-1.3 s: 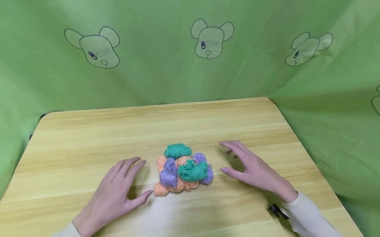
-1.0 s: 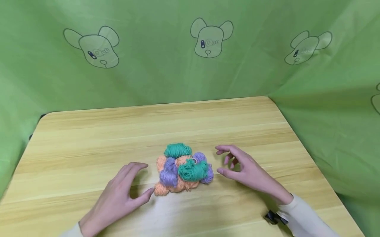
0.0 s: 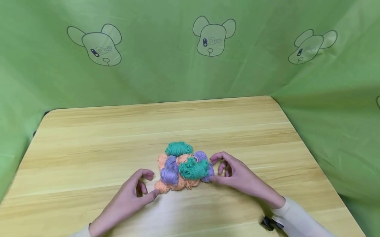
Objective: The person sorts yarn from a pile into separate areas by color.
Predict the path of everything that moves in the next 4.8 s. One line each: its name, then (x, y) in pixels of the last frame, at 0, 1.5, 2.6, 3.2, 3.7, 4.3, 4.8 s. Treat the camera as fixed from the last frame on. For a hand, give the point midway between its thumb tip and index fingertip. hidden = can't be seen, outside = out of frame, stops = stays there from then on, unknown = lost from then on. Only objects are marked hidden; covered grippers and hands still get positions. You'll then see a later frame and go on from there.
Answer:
purple tied yarn skein: (205, 166) (205, 164) (213, 158) (216, 155) (220, 151) (224, 150) (230, 148)
green frayed yarn bundle: (194, 169) (194, 169) (196, 166) (197, 166) (209, 165) (218, 183) (223, 197)
right hand: (219, 169) (217, 171) (228, 164) (233, 160) (234, 156) (240, 153) (246, 152)

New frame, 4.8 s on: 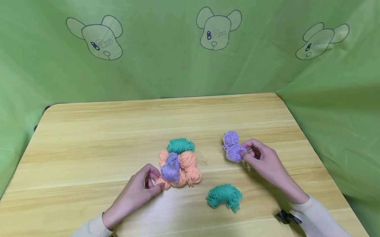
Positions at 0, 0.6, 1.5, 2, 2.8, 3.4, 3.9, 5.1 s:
purple tied yarn skein: (233, 146) (242, 148) (260, 145) (272, 148) (275, 147) (270, 149) stops
slim peach yarn skein: (161, 171) (162, 170) (162, 171) (161, 171) (162, 170) (160, 170) (157, 170) (147, 168)
left hand: (172, 181) (172, 181) (174, 181) (174, 181) (173, 182) (171, 182) (167, 182) (157, 179)
right hand: (249, 150) (260, 149) (276, 149) (288, 151) (290, 154) (294, 150) (291, 142) (257, 134)

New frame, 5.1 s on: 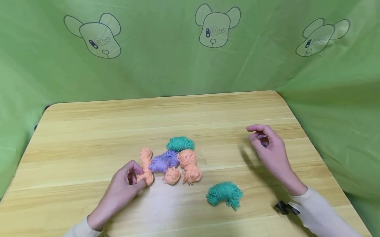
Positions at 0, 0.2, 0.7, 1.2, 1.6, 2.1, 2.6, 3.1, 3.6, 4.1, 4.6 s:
slim peach yarn skein: (147, 167) (145, 166) (139, 165) (130, 163) (124, 162) (113, 163) (108, 162) (105, 163) (100, 164) (93, 163) (91, 162)
left hand: (157, 177) (155, 177) (148, 176) (139, 173) (133, 172) (123, 171) (118, 171) (114, 172) (109, 173) (102, 173) (100, 173)
right hand: (257, 132) (253, 132) (242, 133) (234, 136) (228, 137) (217, 141) (206, 146) (196, 148) (185, 155) (175, 159) (170, 165)

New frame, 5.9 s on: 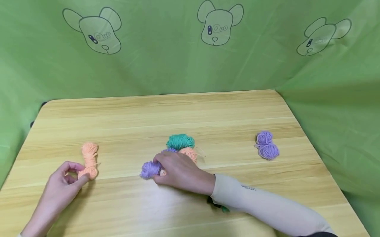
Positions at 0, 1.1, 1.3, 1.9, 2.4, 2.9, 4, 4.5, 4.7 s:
lavender oval yarn bundle: (151, 170) (152, 169) (153, 168) (160, 157) (170, 155) (189, 150) (221, 137) (234, 138) (240, 138)
left hand: (99, 170) (93, 167) (95, 167) (112, 165) (125, 163) (136, 164) (162, 170) (172, 173) (174, 173)
right hand: (164, 169) (165, 169) (165, 167) (174, 158) (184, 157) (202, 152) (230, 139) (244, 140) (250, 140)

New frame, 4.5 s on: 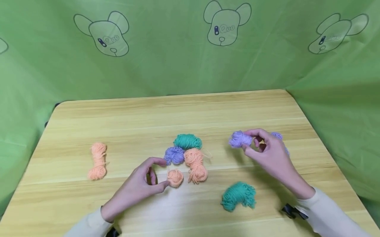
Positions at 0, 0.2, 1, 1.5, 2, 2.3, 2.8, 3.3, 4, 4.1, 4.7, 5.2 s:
lavender oval yarn bundle: (241, 140) (247, 140) (265, 143) (267, 145) (268, 146) (268, 146) (267, 146) (263, 145) stops
small peach yarn ball: (175, 178) (175, 178) (175, 178) (175, 177) (174, 176) (174, 176) (170, 177) (164, 175) (151, 168) (148, 167) (137, 166) (127, 161)
left hand: (178, 174) (180, 174) (183, 178) (184, 178) (183, 178) (183, 178) (179, 177) (173, 176) (160, 169) (157, 168) (146, 167) (137, 162)
right hand: (251, 141) (258, 141) (274, 143) (275, 143) (275, 144) (276, 144) (277, 143) (276, 141) (256, 133) (253, 133) (230, 134) (214, 136)

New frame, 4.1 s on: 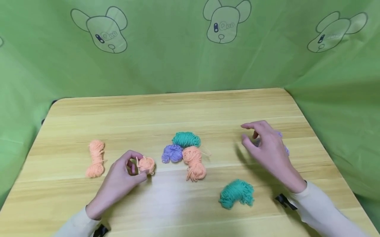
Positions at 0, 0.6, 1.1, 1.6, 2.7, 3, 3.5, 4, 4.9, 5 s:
green frayed yarn bundle: (237, 192) (237, 192) (234, 191) (225, 191) (206, 190) stops
small peach yarn ball: (147, 165) (135, 164) (126, 159) (115, 157) (109, 155) (108, 156) (109, 157) stops
small purple yarn bundle: (172, 153) (172, 153) (172, 153) (172, 153) (172, 153) (171, 154) (171, 155) (172, 152) (175, 145) (176, 143)
left hand: (156, 166) (145, 165) (135, 160) (125, 157) (119, 156) (118, 156) (119, 157) (120, 157) (119, 148) (123, 149)
right hand: (251, 132) (229, 132) (213, 135) (199, 139) (180, 150) (180, 152) (181, 153) (183, 152) (185, 146) (187, 145)

